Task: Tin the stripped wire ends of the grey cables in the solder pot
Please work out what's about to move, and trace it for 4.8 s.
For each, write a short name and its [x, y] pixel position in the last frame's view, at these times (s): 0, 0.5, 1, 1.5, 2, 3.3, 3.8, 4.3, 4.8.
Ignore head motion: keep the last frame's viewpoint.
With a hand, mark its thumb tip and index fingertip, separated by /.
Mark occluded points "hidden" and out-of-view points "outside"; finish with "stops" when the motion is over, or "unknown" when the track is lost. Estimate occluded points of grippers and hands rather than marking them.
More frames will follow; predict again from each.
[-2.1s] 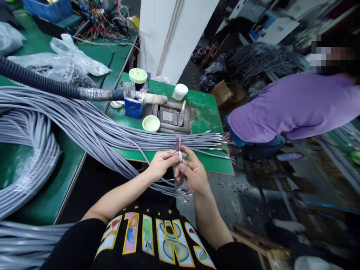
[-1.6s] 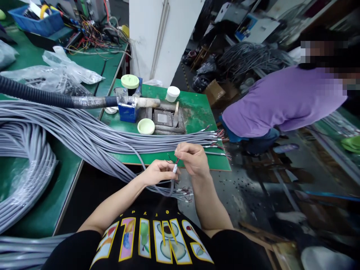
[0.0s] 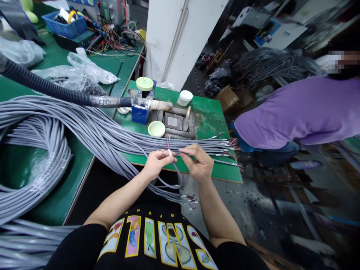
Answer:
grey cable with stripped wire ends: [176, 167] [180, 169] [189, 161] [185, 131] [177, 131] [188, 122] [205, 130] [188, 179] [195, 181]
left hand: [175, 158]/[175, 154] [182, 162]/[177, 161] [167, 149]/[167, 141] [180, 169]/[180, 170] [180, 169]/[179, 170] [180, 168]/[179, 170] [177, 184]/[183, 188] [184, 164]/[185, 165] [179, 158]/[178, 160]
right hand: [182, 154]/[179, 151] [176, 142]/[179, 151] [177, 154]/[173, 145] [166, 116]/[165, 119] [158, 115]/[158, 119] [183, 106]/[183, 111] [193, 116]/[188, 117] [192, 182]/[185, 178] [187, 176]/[183, 173]

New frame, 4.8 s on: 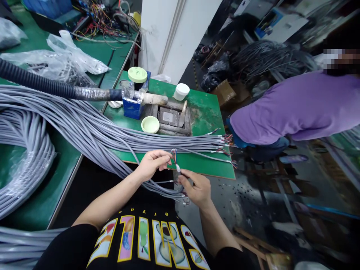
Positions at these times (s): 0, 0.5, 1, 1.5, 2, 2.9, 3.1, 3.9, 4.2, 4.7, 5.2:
grey cable with stripped wire ends: [188, 181] [185, 181] [180, 177] [180, 172] [181, 174] [189, 148] [184, 142] [182, 140] [188, 144] [197, 164] [201, 167]
right hand: [180, 175]/[176, 172] [178, 176]/[173, 172] [172, 173]/[172, 159] [170, 165]/[171, 159] [175, 156]/[173, 159] [180, 119]/[182, 123] [176, 116]/[176, 118] [173, 117]/[174, 118] [175, 117]/[180, 123] [187, 132]/[185, 140] [194, 136]/[192, 145]

